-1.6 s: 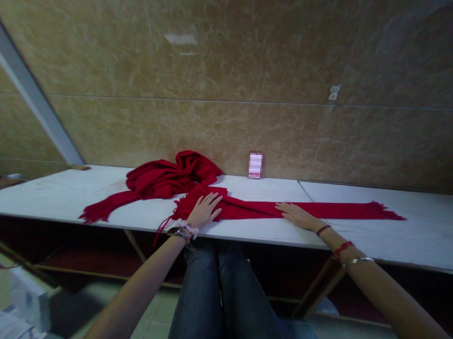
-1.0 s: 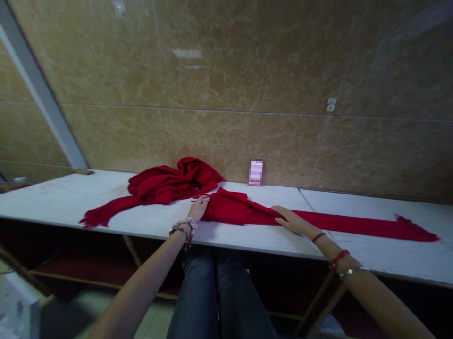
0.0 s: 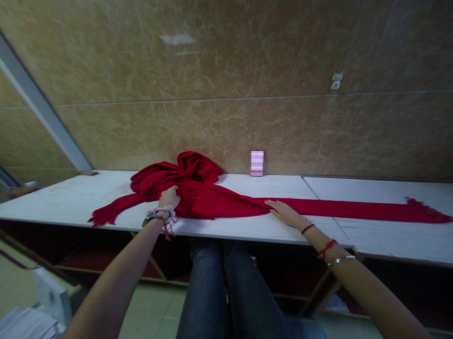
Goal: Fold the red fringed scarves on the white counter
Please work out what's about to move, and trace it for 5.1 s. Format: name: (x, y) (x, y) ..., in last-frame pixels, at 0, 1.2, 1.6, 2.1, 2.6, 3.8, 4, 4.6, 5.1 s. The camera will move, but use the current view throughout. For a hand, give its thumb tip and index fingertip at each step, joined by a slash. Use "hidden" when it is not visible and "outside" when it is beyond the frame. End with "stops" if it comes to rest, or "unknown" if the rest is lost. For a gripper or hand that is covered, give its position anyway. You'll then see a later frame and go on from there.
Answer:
red fringed scarf: (260, 206) (249, 207) (245, 206) (245, 207) (240, 209) (247, 206) (249, 207) (248, 207) (244, 208)
left hand: (178, 196)/(178, 190) (203, 202)/(213, 194) (233, 214)/(239, 204) (213, 204)/(221, 203) (204, 212)/(215, 208) (245, 219)/(250, 212) (241, 221)/(246, 214) (240, 209)/(241, 201) (226, 209)/(230, 202)
right hand: (270, 210)/(262, 203) (263, 214)/(255, 209) (260, 214)/(252, 209) (260, 213)/(252, 208) (267, 212)/(253, 207) (264, 215)/(253, 212) (265, 217)/(256, 212) (258, 210)/(255, 202) (321, 207)/(317, 200)

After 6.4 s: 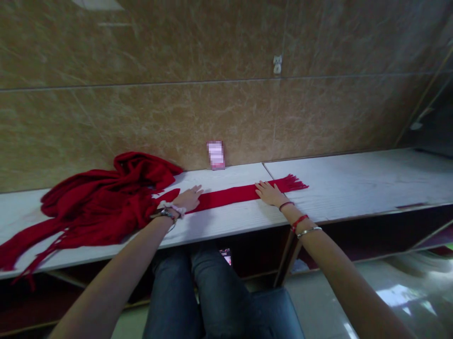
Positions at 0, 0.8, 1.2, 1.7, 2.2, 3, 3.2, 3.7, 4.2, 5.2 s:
red fringed scarf: (170, 198) (167, 199) (169, 201) (169, 202) (170, 202) (171, 202) (171, 201) (171, 201) (173, 202) (177, 206)
left hand: (199, 199)/(204, 191) (207, 200)/(212, 192) (218, 195)/(217, 192) unknown
right hand: (257, 191)/(255, 184) (256, 190)/(254, 183) (235, 202)/(234, 191) (242, 203)/(236, 192) (245, 191)/(244, 182) (247, 179)/(244, 174) (249, 176)/(248, 169) (245, 180)/(245, 178) (248, 174)/(243, 169) (256, 166)/(256, 164)

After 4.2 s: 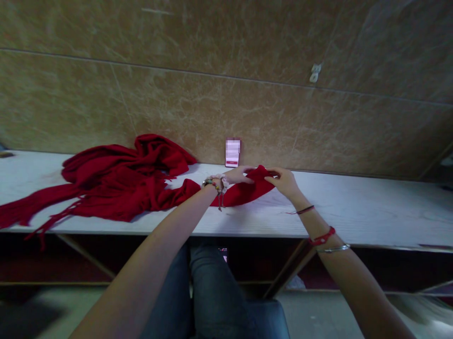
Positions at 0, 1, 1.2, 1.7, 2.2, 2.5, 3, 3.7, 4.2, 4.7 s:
red fringed scarf: (187, 191) (189, 196) (190, 198) (200, 200) (200, 199) (200, 199) (181, 198) (181, 200) (179, 200) (177, 202)
left hand: (258, 182)/(263, 169) (260, 184)/(259, 186) (259, 182)/(256, 185) (268, 207)/(269, 195) (266, 208)/(267, 198) (257, 204)/(260, 197) (219, 208)/(224, 195) (219, 211)/(224, 205) (231, 195)/(231, 195) (244, 184)/(245, 180)
right hand: (265, 178)/(261, 171) (275, 172)/(274, 169) (274, 179)/(275, 177) (286, 193)/(286, 190) (276, 194)/(272, 188) (274, 197)/(270, 190) (267, 195)/(262, 189) (246, 207)/(231, 204) (244, 201)/(238, 197) (254, 193)/(246, 185)

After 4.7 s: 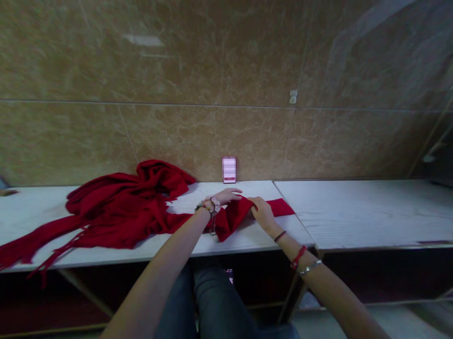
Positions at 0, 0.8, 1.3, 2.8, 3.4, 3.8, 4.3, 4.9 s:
red fringed scarf: (180, 222) (190, 219) (196, 220) (200, 214) (202, 215) (198, 217) stops
left hand: (243, 198)/(244, 194) (272, 181)/(271, 174) (272, 187)/(271, 187) (264, 184)/(264, 183) (265, 200)/(265, 201) (266, 202)/(263, 201) (261, 204)/(267, 197) (274, 220)/(278, 207)
right hand: (254, 207)/(245, 199) (268, 184)/(267, 183) (272, 184)/(272, 183) (282, 203)/(279, 199) (291, 202)/(287, 197) (284, 207)/(280, 198) (289, 207)/(284, 199) (291, 207)/(285, 200)

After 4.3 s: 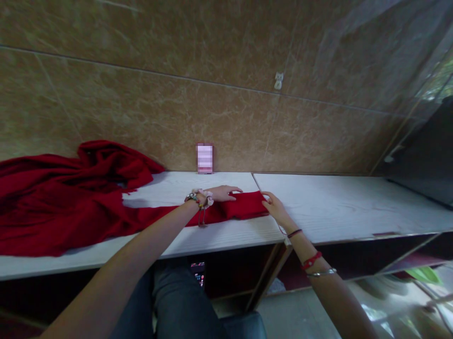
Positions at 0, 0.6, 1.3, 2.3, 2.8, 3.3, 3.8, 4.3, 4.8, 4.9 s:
red fringed scarf: (156, 216) (159, 217) (158, 217) (156, 219) (150, 220) (147, 219) (145, 219) (147, 221) (141, 221) (141, 221)
left hand: (235, 199)/(242, 192) (246, 216)/(252, 203) (245, 215)/(256, 191) (247, 223)/(249, 204) (204, 217)/(210, 206) (192, 212)/(196, 204) (185, 210)/(190, 206) (190, 219)/(198, 210) (182, 220)/(190, 210) (181, 219)/(188, 209)
right hand: (263, 203)/(260, 194) (265, 203)/(260, 195) (266, 201)/(263, 192) (263, 207)/(253, 199) (242, 204)/(241, 196) (222, 207)/(220, 197) (213, 213)/(209, 208) (213, 217)/(207, 209) (216, 214)/(212, 210) (220, 212)/(217, 208)

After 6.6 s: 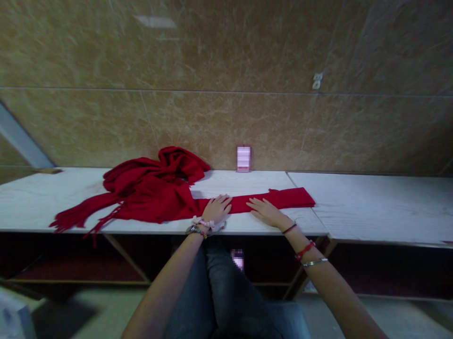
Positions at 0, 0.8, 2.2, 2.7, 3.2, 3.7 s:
red fringed scarf: (201, 206) (199, 203) (229, 199) stops
left hand: (230, 206)/(232, 199) (240, 201)/(238, 199) (293, 203)/(292, 189) (281, 205)/(286, 186) (281, 202)/(289, 186) (282, 190)/(286, 188)
right hand: (251, 212)/(246, 204) (248, 213)/(245, 211) (308, 192)/(301, 186) (311, 189)/(302, 181) (314, 192)/(304, 184) (314, 195)/(308, 184)

